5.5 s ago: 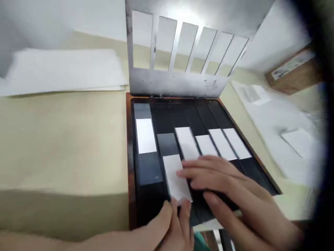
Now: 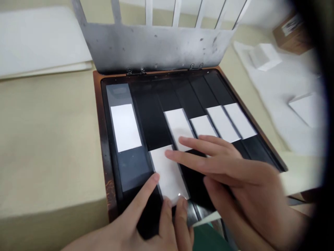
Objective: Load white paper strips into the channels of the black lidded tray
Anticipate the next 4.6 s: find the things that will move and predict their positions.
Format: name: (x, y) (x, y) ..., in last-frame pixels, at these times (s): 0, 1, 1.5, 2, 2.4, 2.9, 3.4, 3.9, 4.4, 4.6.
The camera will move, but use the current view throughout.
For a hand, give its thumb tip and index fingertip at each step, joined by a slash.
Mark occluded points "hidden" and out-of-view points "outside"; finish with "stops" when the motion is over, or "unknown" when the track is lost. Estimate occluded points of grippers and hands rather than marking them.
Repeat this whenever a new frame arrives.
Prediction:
white paper strip in clear film: (126, 128) (126, 128) (126, 128) (126, 128) (137, 137) (153, 180) (155, 182) (155, 184) (159, 186) (160, 189)
left hand: (161, 221)/(180, 215) (154, 218)/(174, 208) (146, 214)/(165, 206) outside/(133, 249) outside/(132, 228) (122, 233)/(136, 184) (125, 208)/(134, 188) (129, 220)/(123, 201) (144, 222)/(127, 199) (148, 216)/(129, 194)

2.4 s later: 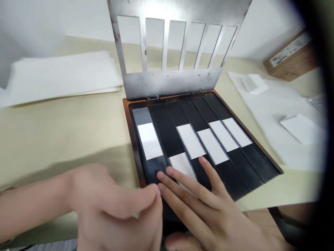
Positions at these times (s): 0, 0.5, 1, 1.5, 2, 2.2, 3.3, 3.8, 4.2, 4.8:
white paper strip in clear film: (150, 142) (162, 178) (164, 181) (164, 182) (166, 184) (167, 187) (168, 186) (167, 181) (165, 183) (162, 177)
left hand: (149, 234)/(147, 209) (143, 204)/(152, 173) (144, 191)/(150, 177) (147, 197)/(142, 186) (159, 199)/(145, 184) (161, 197)/(146, 182) (162, 178)/(149, 174) (161, 179)/(148, 175) (162, 181)/(150, 173) unknown
right hand: (167, 241)/(160, 189) outside/(166, 245) (195, 237)/(184, 245) (177, 175)/(171, 188) (171, 170)/(167, 176) (174, 169)/(170, 177) (178, 222)/(164, 210) (175, 248)/(161, 212) (178, 222)/(165, 195) (193, 215)/(167, 196)

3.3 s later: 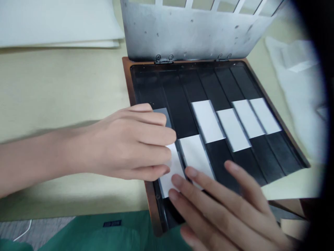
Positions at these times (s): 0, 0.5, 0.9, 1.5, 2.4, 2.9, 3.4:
white paper strip in clear film: (171, 169) (171, 165) (168, 167) (166, 161) (173, 163) stops
right hand: (186, 213)/(168, 197) (180, 239)/(164, 198) (184, 211)/(170, 181) (204, 206)/(173, 183) (170, 144)/(158, 123) (177, 150)/(167, 151) (189, 171)/(168, 168)

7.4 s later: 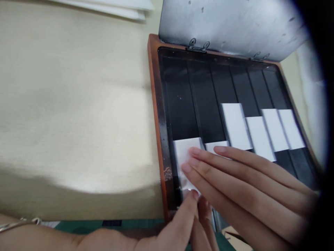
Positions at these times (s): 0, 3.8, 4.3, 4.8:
white paper strip in clear film: (188, 166) hidden (154, 165) (154, 165)

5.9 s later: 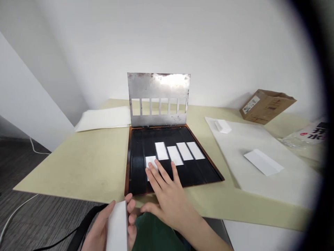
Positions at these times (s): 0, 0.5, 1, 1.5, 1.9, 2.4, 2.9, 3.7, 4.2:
white paper strip in clear film: (152, 167) (149, 213) (142, 228) (136, 227) hidden hidden hidden hidden hidden
white paper strip in clear film: (161, 151) (161, 151) (162, 151) (174, 194) (148, 220) (155, 223) hidden hidden hidden
white paper strip in clear film: (175, 155) (175, 155) (175, 155) (175, 155) (175, 155) (186, 188) (170, 220) (180, 221) hidden
white paper strip in clear film: (184, 151) (184, 151) (184, 151) (184, 151) (184, 151) (184, 151) (184, 151) (211, 194) (183, 219)
right hand: (142, 208)/(147, 171) (151, 245)/(142, 231) (158, 175)/(159, 151) (187, 215)/(174, 201) (177, 186)/(172, 160) (202, 211)/(188, 194) (199, 208)/(184, 182) (232, 221)/(215, 200) (203, 163)/(198, 148)

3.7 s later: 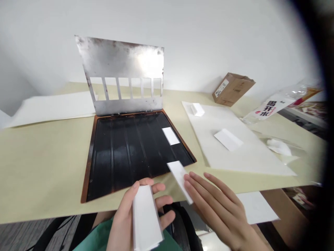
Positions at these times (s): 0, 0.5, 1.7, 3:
white paper strip in clear film: (180, 179) (151, 213) hidden hidden
white paper strip in clear film: (171, 136) (170, 135) (171, 192) (171, 199)
left hand: (145, 181)/(150, 181) (155, 183)/(154, 174) (154, 160)/(173, 165) (173, 168)/(172, 164)
right hand: (199, 202)/(184, 185) (175, 148)/(171, 133) (196, 220)/(179, 206) (168, 232)/(170, 174)

